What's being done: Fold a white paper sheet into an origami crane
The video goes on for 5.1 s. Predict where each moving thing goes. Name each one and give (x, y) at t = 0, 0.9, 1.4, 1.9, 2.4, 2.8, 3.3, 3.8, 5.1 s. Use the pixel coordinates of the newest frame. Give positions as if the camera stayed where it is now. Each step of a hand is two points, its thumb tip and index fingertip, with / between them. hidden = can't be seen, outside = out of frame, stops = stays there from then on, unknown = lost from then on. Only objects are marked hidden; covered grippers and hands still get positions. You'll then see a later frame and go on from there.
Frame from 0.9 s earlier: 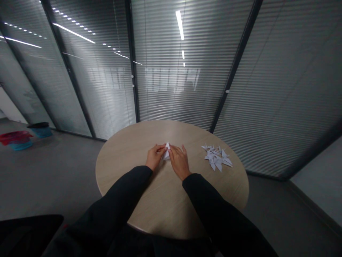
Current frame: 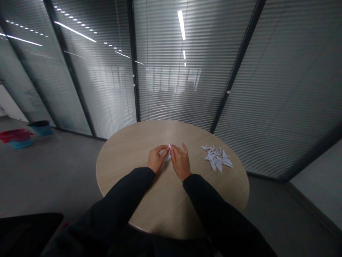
left hand: (168, 149)/(169, 148) (169, 148)/(168, 150) (167, 145)/(165, 149) (163, 143)/(164, 140) (167, 151)/(167, 146) (166, 150)/(168, 144) (167, 149)/(166, 141) (167, 149)/(165, 142) (166, 149)/(166, 148)
right hand: (172, 150)/(168, 146) (171, 150)/(169, 148) (169, 152)/(166, 149) (180, 145)/(179, 144) (183, 145)/(185, 140) (170, 150)/(169, 147) stops

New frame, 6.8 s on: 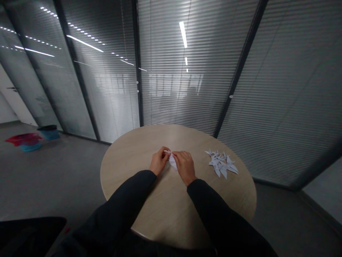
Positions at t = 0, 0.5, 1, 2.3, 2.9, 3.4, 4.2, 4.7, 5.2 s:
white folded origami paper: (173, 161) (172, 162) (171, 159) (173, 155) (171, 153) (172, 152) (172, 155) (172, 156) (171, 159)
right hand: (174, 156)/(172, 155) (173, 156)/(172, 155) (172, 157)/(170, 155) (184, 150)/(186, 148) (174, 154)/(173, 152) (177, 153)/(176, 151) (175, 154)/(174, 153) (175, 154)/(174, 154) (173, 155)/(172, 155)

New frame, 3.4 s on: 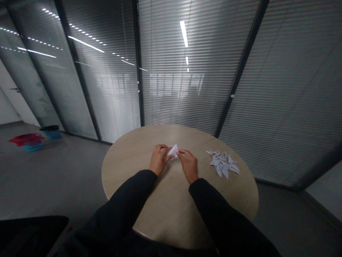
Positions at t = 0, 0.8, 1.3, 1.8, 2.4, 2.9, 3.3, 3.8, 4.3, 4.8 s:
white folded origami paper: (173, 151) (173, 155) (174, 156) (172, 159) (170, 162) (175, 151) (172, 151) stops
left hand: (173, 155)/(171, 148) (172, 154)/(173, 151) (172, 154)/(173, 153) (171, 152)/(171, 152) (168, 149)/(168, 154) (175, 157)/(169, 144) (173, 156)/(169, 145) (173, 156)/(170, 145) (173, 156)/(170, 144) (171, 152)/(172, 151)
right hand: (178, 152)/(178, 151) (176, 154)/(175, 152) (176, 154)/(175, 154) (174, 155)/(173, 154) (172, 156)/(170, 155) (184, 149)/(185, 149) (180, 152)/(179, 147) (176, 153)/(174, 148) (176, 153)/(175, 151) (175, 153)/(175, 154)

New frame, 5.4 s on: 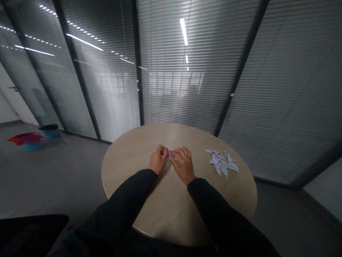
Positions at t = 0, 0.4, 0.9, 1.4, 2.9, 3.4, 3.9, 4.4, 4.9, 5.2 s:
white folded origami paper: (169, 153) (169, 154) (168, 156) (179, 148) (176, 148) stops
left hand: (167, 149)/(167, 152) (167, 148)/(167, 148) (165, 147)/(165, 149) (170, 150)/(165, 140) (172, 154)/(169, 143) (170, 152)/(169, 147) (170, 150)/(166, 142) (169, 150)/(167, 146) (170, 150)/(168, 148) (168, 149)/(166, 143)
right hand: (172, 155)/(170, 154) (172, 156)/(169, 155) (171, 156)/(168, 155) (183, 148)/(183, 147) stops

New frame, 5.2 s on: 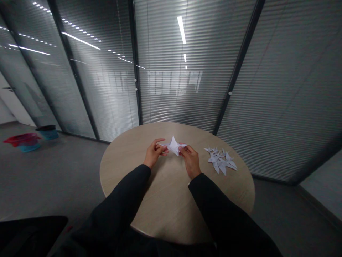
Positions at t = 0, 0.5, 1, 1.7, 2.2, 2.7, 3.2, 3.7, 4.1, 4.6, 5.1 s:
left hand: (167, 147)/(165, 141) (170, 152)/(172, 145) (170, 151)/(170, 145) (168, 148)/(170, 146) (168, 148)/(168, 146) (167, 147)/(167, 147) (166, 146)/(165, 148) (163, 145)/(160, 150) (162, 145)/(160, 151) (164, 145)/(161, 152) (163, 145)/(162, 148)
right hand: (179, 148)/(179, 144) (180, 147)/(178, 146) (180, 147)/(175, 146) (175, 150)/(173, 148) (175, 149)/(173, 148) (177, 149)/(177, 148) (176, 149)/(176, 147) (177, 149)/(177, 151) (177, 149)/(177, 143) (174, 151)/(173, 148) (175, 150)/(174, 149)

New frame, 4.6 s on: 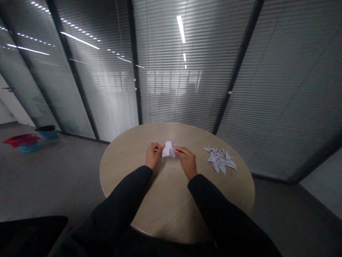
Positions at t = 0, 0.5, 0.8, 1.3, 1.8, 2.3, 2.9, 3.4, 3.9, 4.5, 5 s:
white folded origami paper: (168, 150) (169, 150) (171, 148) (170, 148) (170, 151) (170, 152) (172, 152) (176, 153) (174, 151) (175, 156) (173, 161)
left hand: (163, 145)/(161, 152) (162, 144)/(162, 148) (167, 148)/(167, 140) (167, 149)/(166, 143) (168, 149)/(168, 146) (167, 148)/(167, 148) (174, 154)/(169, 141) (173, 154)/(170, 144) (168, 149)/(166, 147) (170, 151)/(168, 150) (171, 152)/(169, 151)
right hand: (174, 151)/(173, 147) (175, 150)/(174, 149) (176, 149)/(175, 147) (174, 150)/(174, 147) (173, 151)/(173, 149) (174, 150)/(173, 150) (176, 149)/(175, 148) (177, 151)/(175, 151) (182, 146)/(176, 145) (180, 145)/(172, 149) (173, 153)/(171, 154)

